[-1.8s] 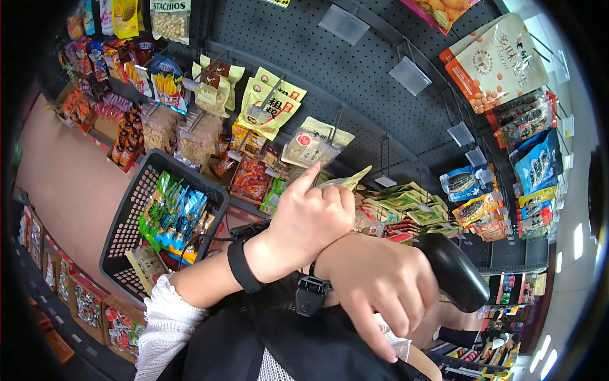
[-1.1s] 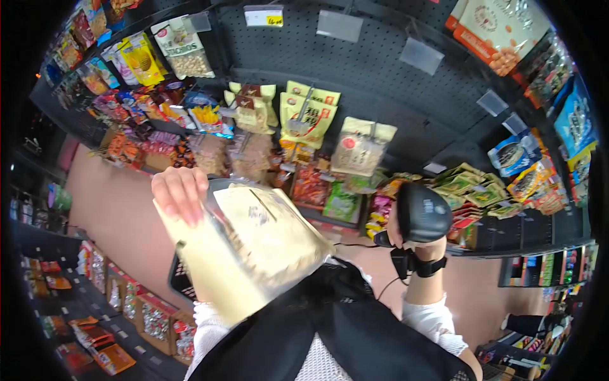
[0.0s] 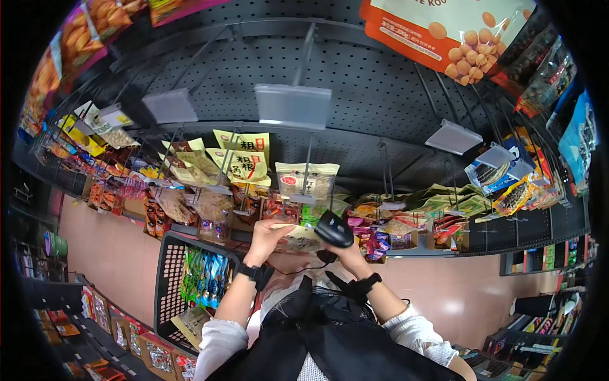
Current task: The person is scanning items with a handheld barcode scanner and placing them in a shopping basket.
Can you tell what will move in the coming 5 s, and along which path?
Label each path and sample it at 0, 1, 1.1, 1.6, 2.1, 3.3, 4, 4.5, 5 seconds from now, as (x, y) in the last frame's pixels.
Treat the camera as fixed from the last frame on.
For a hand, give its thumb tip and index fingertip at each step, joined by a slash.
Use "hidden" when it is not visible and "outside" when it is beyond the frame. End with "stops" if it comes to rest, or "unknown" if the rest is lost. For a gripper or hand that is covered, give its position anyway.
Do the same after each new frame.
black handheld barcode scanner: (334, 231) (328, 179) (328, 178) (336, 168) (341, 227) (192, 338) (325, 269) (355, 232) (340, 202)
beige snack pouch with clear window: (298, 238) (296, 209) (297, 206) (305, 192) (303, 185) stops
beige snack pouch with clear window: (193, 325) (193, 325) (193, 325) (193, 325) (185, 326) (147, 370) (243, 256) (307, 247) (303, 218)
left hand: (290, 225)/(291, 222) (287, 188)/(289, 186) (286, 188)/(288, 186) (279, 179)/(275, 171) (187, 318)/(172, 324) (104, 361)/(106, 362) (210, 255)/(214, 251) (288, 234)/(284, 231) (283, 203)/(283, 204)
right hand: (323, 243)/(325, 229) (321, 193)/(322, 183) (320, 192)/(321, 183) (324, 178)/(326, 173) (317, 226)/(322, 220) (199, 355)/(182, 327) (319, 292)/(309, 272) (342, 246)/(346, 229) (330, 214)/(333, 202)

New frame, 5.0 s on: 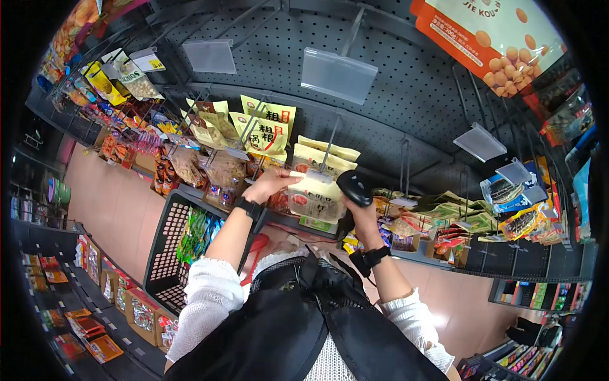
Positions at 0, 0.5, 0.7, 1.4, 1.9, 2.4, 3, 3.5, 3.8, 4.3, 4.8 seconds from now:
black handheld barcode scanner: (355, 189) (356, 177) (356, 177) (353, 180) (353, 174) (366, 197) (357, 202) (228, 242) (203, 250) (232, 256) (263, 278)
left hand: (299, 178)/(298, 180) (300, 165)/(298, 167) (301, 162)/(292, 167) (298, 162)/(290, 171) (302, 156)/(297, 160) (267, 191)/(256, 177) (262, 225)/(263, 215) (212, 298)/(213, 289) outside/(129, 380) (137, 286)/(137, 276) (185, 258)/(174, 245)
right hand: (343, 198)/(347, 187) (343, 186)/(348, 177) (343, 185)/(349, 175) (340, 187)/(346, 181) (341, 182)/(347, 175) (355, 206)/(365, 195) (345, 216)/(354, 201) (211, 248)/(215, 227) (198, 262)/(198, 248) (225, 261)/(226, 249) (263, 287)/(272, 275)

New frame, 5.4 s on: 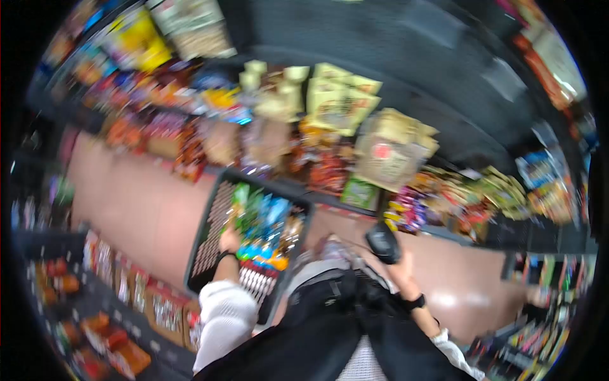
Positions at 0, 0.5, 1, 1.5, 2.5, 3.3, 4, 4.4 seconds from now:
black handheld barcode scanner: (383, 243) (390, 231) (455, 321) (402, 298) (343, 192) (350, 165) (350, 220) (331, 271)
green peanut pouch: (238, 207) (238, 207) (238, 207) (238, 207) (223, 229) (236, 206) (220, 247) (194, 259)
left hand: (226, 239)/(221, 232) (227, 238)/(215, 224) (399, 211)/(434, 234) (380, 230)/(402, 270) (230, 243)/(208, 230) (212, 230)/(207, 217) (190, 245)/(196, 237) (212, 235)/(218, 249)
right hand: (360, 257)/(367, 240) (382, 249)/(389, 234) (460, 334)/(451, 354) (401, 281)/(374, 318) (334, 213)/(329, 207) (341, 188)/(334, 175) (349, 253)/(329, 208) (341, 294)/(327, 260)

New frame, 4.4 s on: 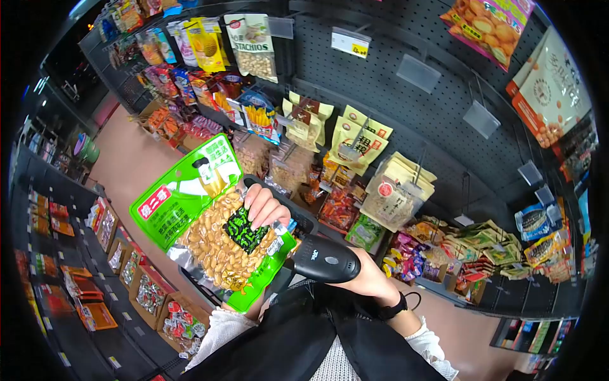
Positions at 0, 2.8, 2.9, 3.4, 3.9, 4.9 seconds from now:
black handheld barcode scanner: (325, 260) hidden hidden (496, 223) (501, 228) (500, 204)
green peanut pouch: (215, 224) hidden hidden (443, 211) (464, 201) (461, 189)

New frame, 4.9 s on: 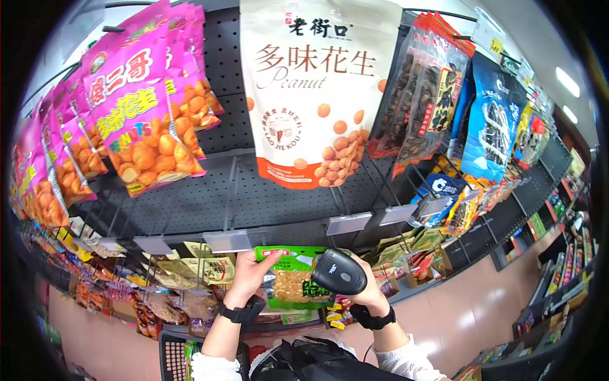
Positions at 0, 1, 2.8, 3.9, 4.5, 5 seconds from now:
black handheld barcode scanner: (339, 272) (360, 255) (230, 349) (232, 317) (352, 317) (374, 355)
green peanut pouch: (293, 278) (322, 242) (319, 193) stops
green peanut pouch: hidden hidden (193, 364) (177, 354) (269, 326) (369, 300)
left hand: (279, 251)/(282, 249) (315, 212)/(315, 208) (199, 377)/outside (207, 371)/(217, 353) (257, 331)/(260, 323) (336, 335)/(327, 321)
right hand: (333, 285)/(330, 254) (349, 265)/(362, 229) (228, 362)/(226, 348) (228, 335)/(222, 314) (339, 333)/(339, 317) (365, 351)/(349, 336)

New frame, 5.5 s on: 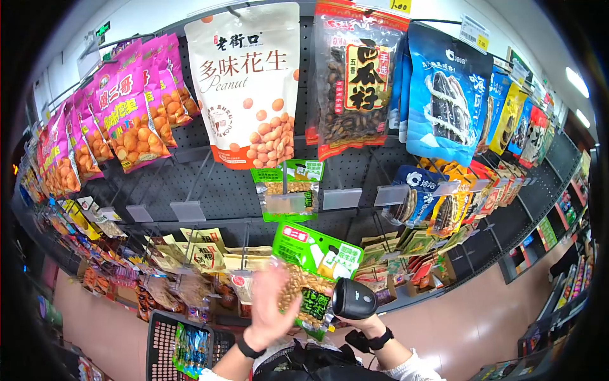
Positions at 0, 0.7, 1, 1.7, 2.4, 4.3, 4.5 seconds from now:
black handheld barcode scanner: (354, 299) (323, 261) (325, 249) (326, 243) (338, 244) hidden hidden
green peanut pouch: (311, 279) (279, 245) (275, 232) (276, 230) (275, 206) (287, 192) (287, 192)
left hand: (293, 293)/(287, 271) (267, 238)/(268, 236) (265, 225)/(265, 223) (266, 221)/(265, 220) (268, 202)/(267, 198) unknown
right hand: (333, 310)/(332, 284) (315, 278)/(314, 244) (314, 265)/(315, 230) (316, 255)/(318, 223) (327, 259)/(340, 223) unknown

